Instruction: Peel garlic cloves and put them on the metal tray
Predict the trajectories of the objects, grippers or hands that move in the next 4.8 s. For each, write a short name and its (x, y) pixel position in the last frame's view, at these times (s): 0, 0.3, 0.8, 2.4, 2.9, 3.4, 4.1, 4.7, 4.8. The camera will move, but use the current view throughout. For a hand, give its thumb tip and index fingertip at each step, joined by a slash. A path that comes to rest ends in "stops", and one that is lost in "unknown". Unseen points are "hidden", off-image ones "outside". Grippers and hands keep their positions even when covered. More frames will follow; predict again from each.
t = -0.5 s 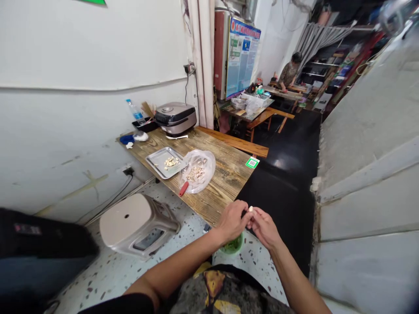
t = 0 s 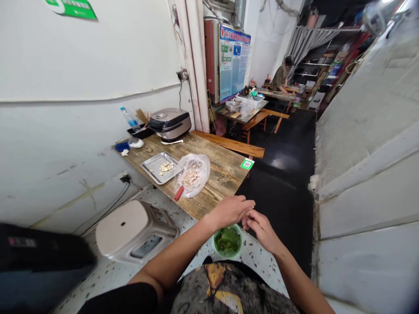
garlic clove: (246, 207) (250, 205) (256, 201) hidden hidden outside (195, 240) (207, 215) (208, 213)
right hand: (248, 215)/(245, 224) (257, 201)/(253, 217) (259, 199)/(253, 210) unknown

